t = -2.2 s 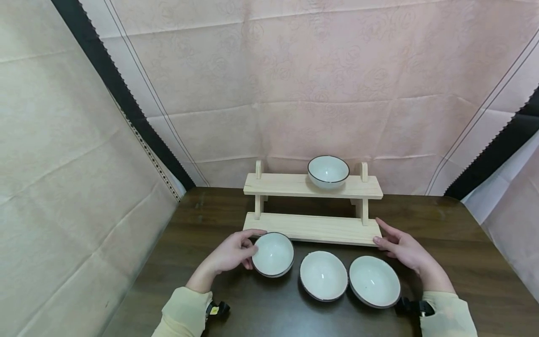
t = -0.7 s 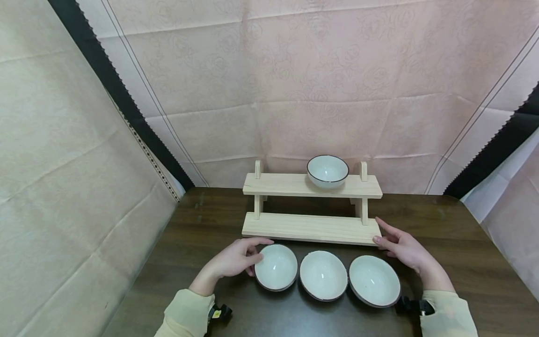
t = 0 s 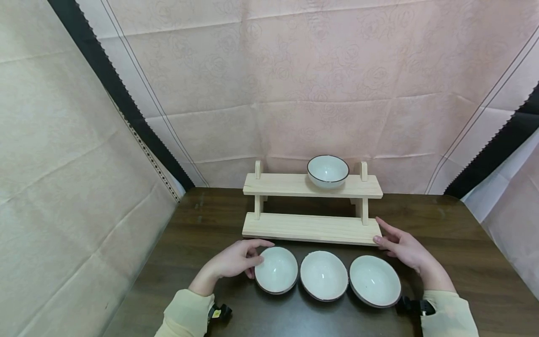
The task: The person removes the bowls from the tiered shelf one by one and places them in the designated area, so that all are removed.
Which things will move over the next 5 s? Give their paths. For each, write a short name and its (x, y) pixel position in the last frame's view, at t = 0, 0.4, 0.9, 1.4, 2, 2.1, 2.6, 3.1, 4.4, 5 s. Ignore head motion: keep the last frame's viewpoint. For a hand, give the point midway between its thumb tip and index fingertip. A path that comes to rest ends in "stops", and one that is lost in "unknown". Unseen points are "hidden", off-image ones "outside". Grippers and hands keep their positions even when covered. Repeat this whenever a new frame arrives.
left hand: (267, 253) (267, 253) (267, 254) (267, 254) (262, 251) (259, 245) (262, 230) (281, 212) (310, 168) (315, 166)

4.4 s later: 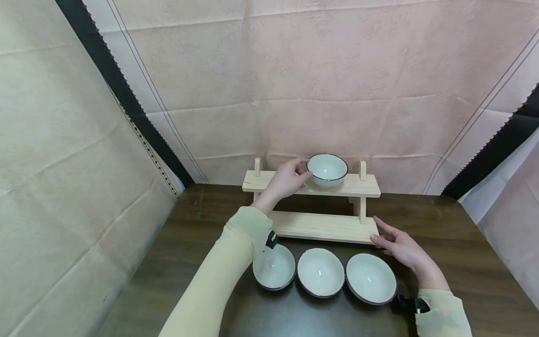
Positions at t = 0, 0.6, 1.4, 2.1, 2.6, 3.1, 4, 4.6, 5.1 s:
white bowl with dark rim: (327, 169) (327, 170) (326, 170) (326, 171) (324, 172) (323, 172) (315, 171) (288, 197) (252, 224)
left hand: (309, 166) (314, 164) (311, 165) (309, 166) (307, 168) (306, 167) (298, 167) (271, 191) (237, 219)

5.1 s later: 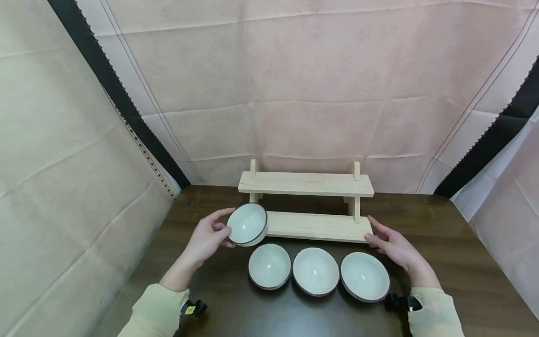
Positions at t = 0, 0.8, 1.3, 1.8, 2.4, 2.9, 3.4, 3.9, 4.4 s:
white bowl with dark rim: (248, 225) (224, 250) (225, 254) (225, 260) stops
left hand: (232, 220) (212, 241) (214, 242) (215, 246) (216, 249) (216, 249) (215, 249) (215, 249) (204, 233)

